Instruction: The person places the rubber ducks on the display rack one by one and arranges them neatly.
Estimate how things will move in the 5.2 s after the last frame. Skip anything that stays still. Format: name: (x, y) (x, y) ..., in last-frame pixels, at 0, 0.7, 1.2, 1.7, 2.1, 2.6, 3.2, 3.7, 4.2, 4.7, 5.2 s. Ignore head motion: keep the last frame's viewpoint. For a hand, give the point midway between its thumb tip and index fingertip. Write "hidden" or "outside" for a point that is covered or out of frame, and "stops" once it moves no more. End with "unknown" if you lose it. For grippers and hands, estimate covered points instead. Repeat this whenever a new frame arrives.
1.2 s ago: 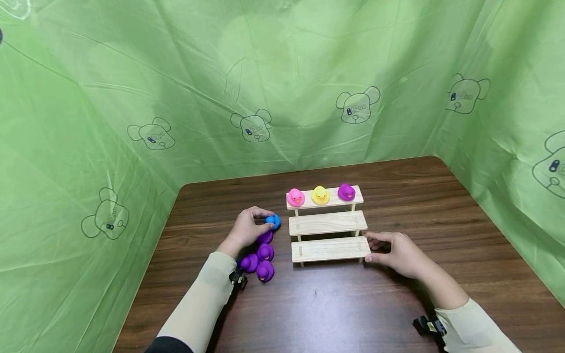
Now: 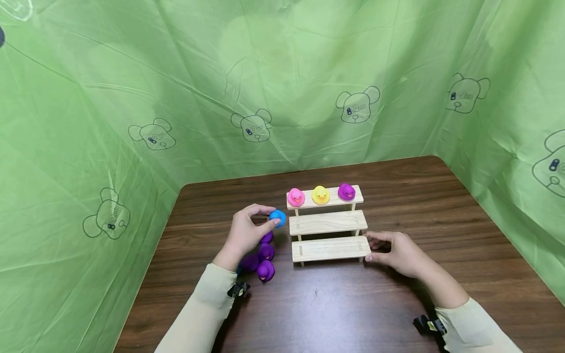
blue rubber duck: (277, 219) (299, 223) (317, 224) (330, 222) (343, 221) (353, 220) stops
left hand: (276, 217) (296, 221) (315, 223) (331, 222) (345, 221) (356, 220) (356, 220) (353, 221) (333, 222) (312, 223) (276, 217)

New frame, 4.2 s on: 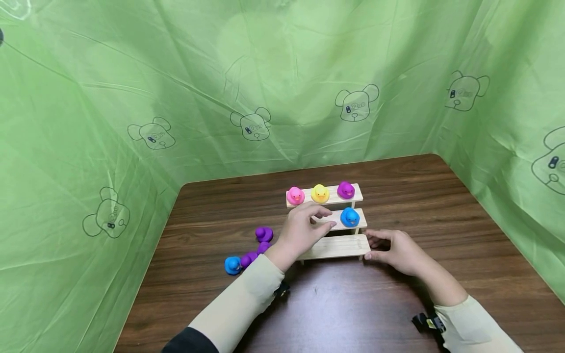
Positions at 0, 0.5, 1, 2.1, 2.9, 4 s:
left hand: (332, 220) (312, 221) (276, 216) (257, 226) (263, 235) (262, 233)

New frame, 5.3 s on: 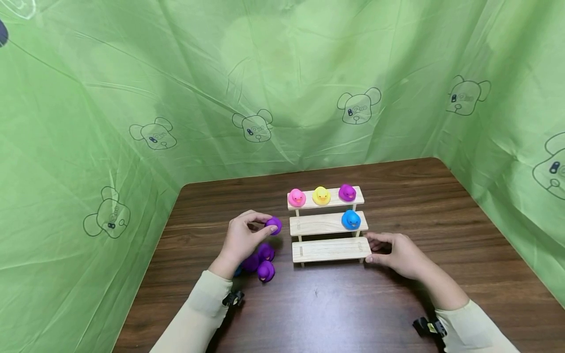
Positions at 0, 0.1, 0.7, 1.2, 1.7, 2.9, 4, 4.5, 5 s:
purple rubber duck: (274, 226) (275, 225) (287, 225) (299, 224) (309, 222) (324, 222) stops
left hand: (272, 224) (274, 224) (287, 222) (299, 222) (310, 221) (326, 221) (324, 219) (305, 219) (276, 223)

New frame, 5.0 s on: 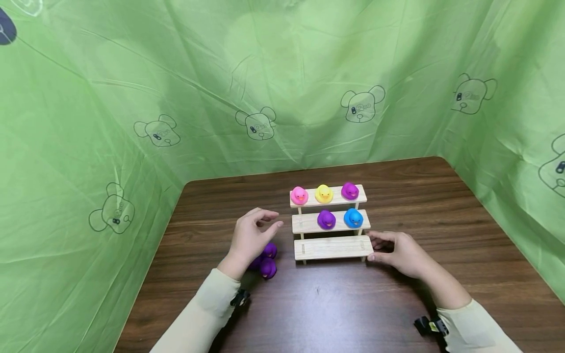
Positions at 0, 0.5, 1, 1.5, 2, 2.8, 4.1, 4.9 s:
blue rubber duck: (235, 263) (235, 263) (235, 263) (235, 264) (234, 263) (233, 262) (239, 243) (256, 234)
left hand: (278, 220) (250, 233) (238, 253) (235, 266) (234, 265) (232, 264) (238, 245) (256, 235)

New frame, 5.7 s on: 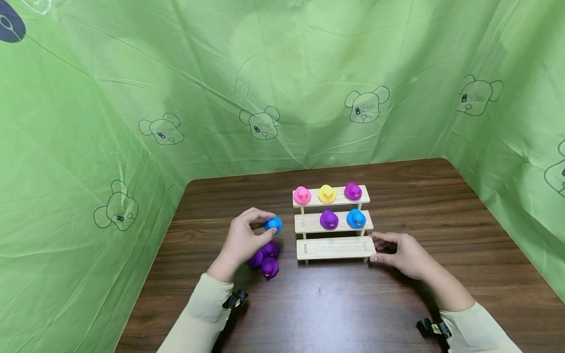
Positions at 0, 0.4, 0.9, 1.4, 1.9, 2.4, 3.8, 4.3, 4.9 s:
blue rubber duck: (274, 226) (281, 223) (287, 222) (295, 220) (302, 222) stops
left hand: (274, 226) (281, 223) (288, 222) (296, 219) (303, 221) (304, 222) (274, 224) (256, 241) (248, 258)

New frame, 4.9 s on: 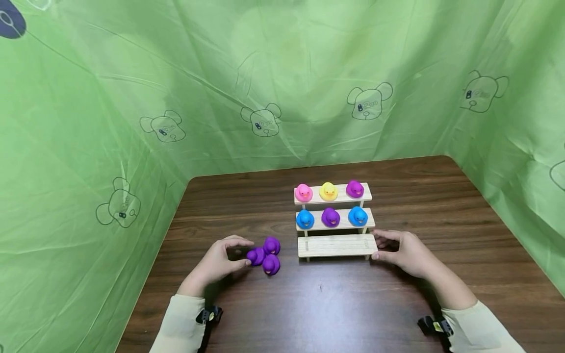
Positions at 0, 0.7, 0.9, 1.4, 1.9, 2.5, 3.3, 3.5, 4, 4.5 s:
purple rubber duck: (255, 256) (256, 257) (256, 257) (256, 257) (256, 257) (255, 253) (267, 252) (272, 250) (290, 249) (307, 250)
left hand: (249, 255) (250, 260) (252, 261) (252, 260) (252, 261) (251, 256) (266, 253) (272, 250) (290, 251) (307, 252)

